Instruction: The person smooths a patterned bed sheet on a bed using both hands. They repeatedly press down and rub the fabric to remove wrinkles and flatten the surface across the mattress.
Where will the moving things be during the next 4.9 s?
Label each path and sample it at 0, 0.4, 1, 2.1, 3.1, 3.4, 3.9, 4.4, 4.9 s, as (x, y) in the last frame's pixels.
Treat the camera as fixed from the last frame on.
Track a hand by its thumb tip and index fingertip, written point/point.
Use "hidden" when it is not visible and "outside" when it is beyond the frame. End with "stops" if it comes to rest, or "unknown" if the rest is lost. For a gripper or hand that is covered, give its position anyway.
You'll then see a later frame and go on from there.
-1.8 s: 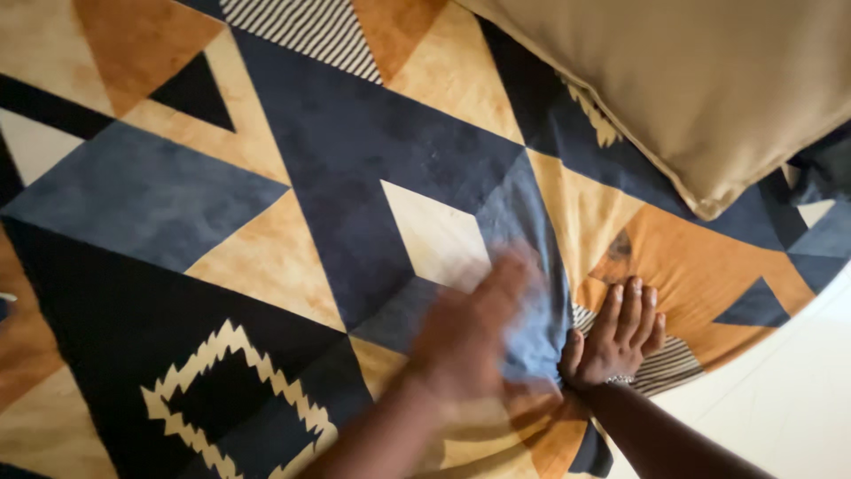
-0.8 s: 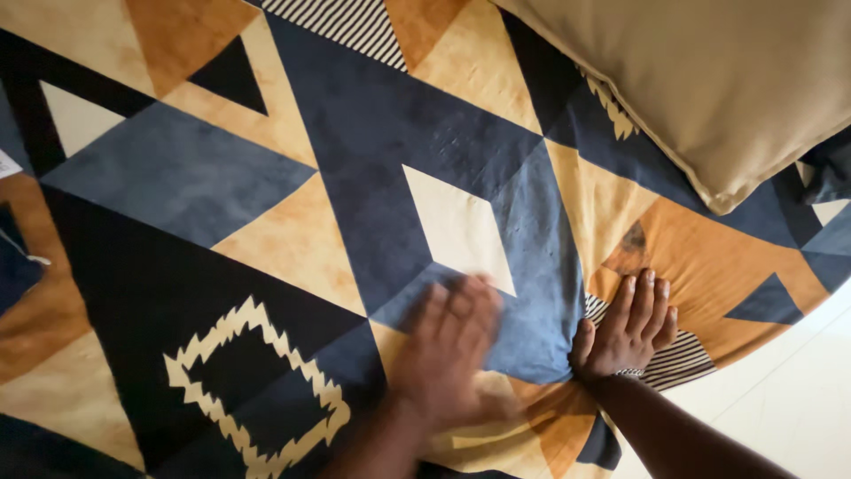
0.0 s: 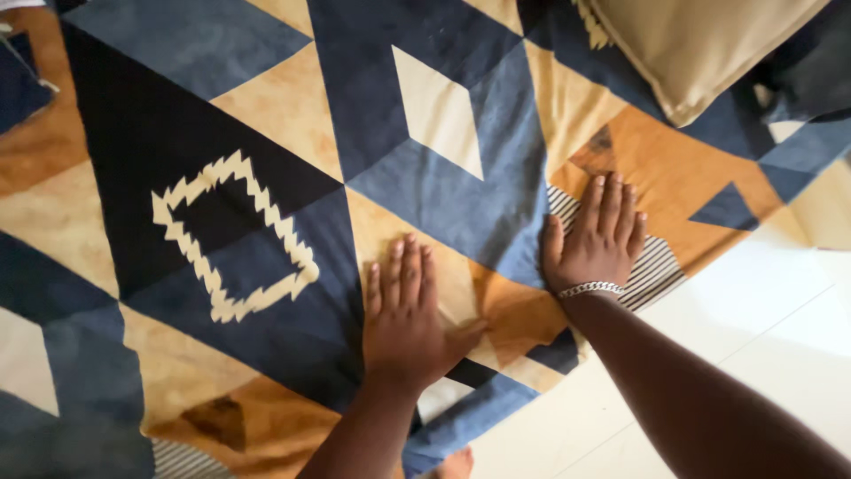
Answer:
geometric patterned bed sheet: (332, 206) (327, 198) (334, 204) (397, 190) (366, 256) (340, 278) (376, 281) (411, 228) (439, 203)
left hand: (483, 320)/(421, 243) (474, 340)/(403, 275) (478, 348)/(406, 287) (492, 345)/(424, 295) (542, 360)/(488, 300) (584, 344)/(517, 281) (427, 323)/(334, 304) (460, 343)/(363, 328) (405, 353)/(338, 338)
right hand: (554, 217)/(605, 178) (518, 251)/(552, 208) (401, 303)/(450, 227) (602, 234)/(664, 193) (492, 292)/(490, 236) (533, 264)/(532, 213) (586, 234)/(596, 191) (459, 310)/(461, 218) (471, 249)/(496, 153)

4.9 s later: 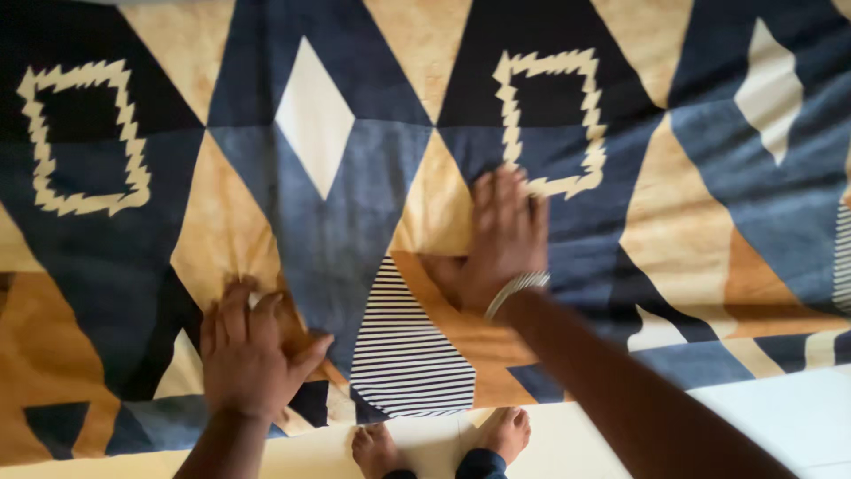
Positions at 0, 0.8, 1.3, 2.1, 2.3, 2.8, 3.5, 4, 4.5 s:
geometric patterned bed sheet: (412, 206) (329, 207) (323, 211) (332, 207) (357, 199) (300, 220) (321, 216) (312, 229) (319, 211)
left hand: (330, 327)/(277, 288) (321, 338)/(276, 288) (368, 336)/(314, 277) (383, 327)/(319, 266) (381, 329)/(325, 272) (372, 329)/(320, 277) (359, 323)/(312, 273) (350, 318)/(311, 273) (362, 323)/(320, 272)
right hand: (426, 259)/(480, 180) (308, 304)/(341, 218) (398, 195)/(444, 138) (314, 242)/(341, 171) (295, 257)/(302, 197) (366, 261)/(375, 194) (378, 346)/(336, 293) (347, 355)/(325, 296) (353, 291)/(347, 229)

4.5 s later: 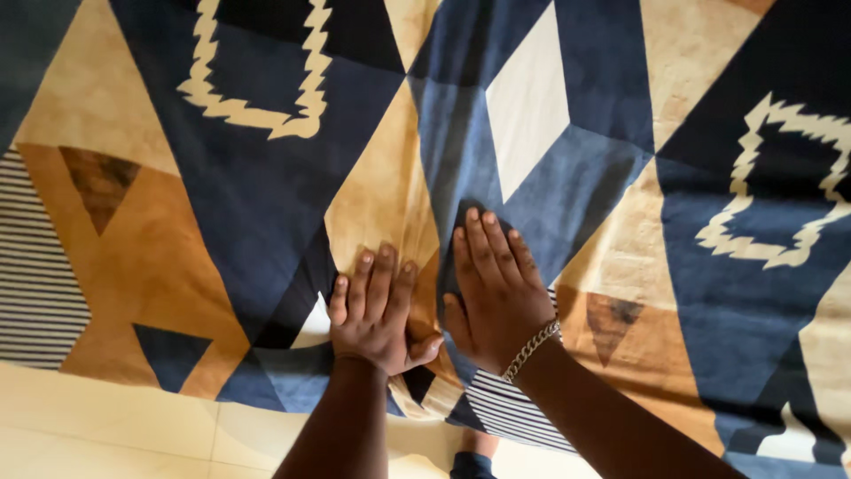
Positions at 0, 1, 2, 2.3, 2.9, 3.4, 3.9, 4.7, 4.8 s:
geometric patterned bed sheet: (432, 200) (449, 226) (441, 262) (424, 259) (396, 236) (318, 225) (313, 232) (407, 279) (406, 274)
left hand: (439, 327)/(406, 261) (454, 327)/(412, 260) (446, 320)/(411, 255) (445, 320)/(412, 252) (446, 326)/(412, 255) (434, 337)/(412, 275) (405, 379)/(394, 313) (419, 409)/(405, 338) (417, 405)/(405, 333)
right hand: (453, 298)/(464, 231) (524, 404)/(487, 332) (513, 397)/(476, 352) (489, 398)/(460, 330) (467, 423)/(444, 337) (362, 444)/(413, 372) (344, 415)/(410, 359) (392, 435)/(482, 386) (399, 422)/(477, 372)

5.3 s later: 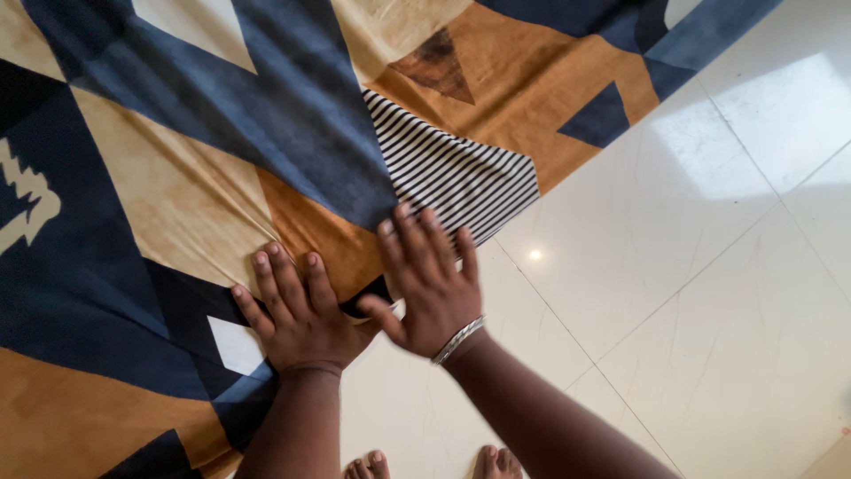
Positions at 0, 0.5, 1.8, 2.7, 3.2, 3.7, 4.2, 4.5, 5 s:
geometric patterned bed sheet: (259, 186) (272, 186) (278, 191) (233, 191) (198, 189) (107, 233) (81, 259) (39, 258) (52, 266)
left hand: (387, 290)/(306, 249) (385, 289)/(311, 254) (397, 289)/(316, 247) (364, 279)/(316, 239) (381, 297)/(308, 239) (378, 308)/(292, 233) (280, 308)/(210, 247) (140, 397)/(61, 380) (188, 339)/(103, 290)
right hand: (372, 299)/(402, 223) (578, 176)/(562, 158) (491, 228)/(486, 216) (313, 320)/(317, 237) (244, 306)/(227, 230) (232, 169)/(214, 95) (254, 176)/(245, 100) (261, 174)/(249, 95) (246, 181)/(237, 102)

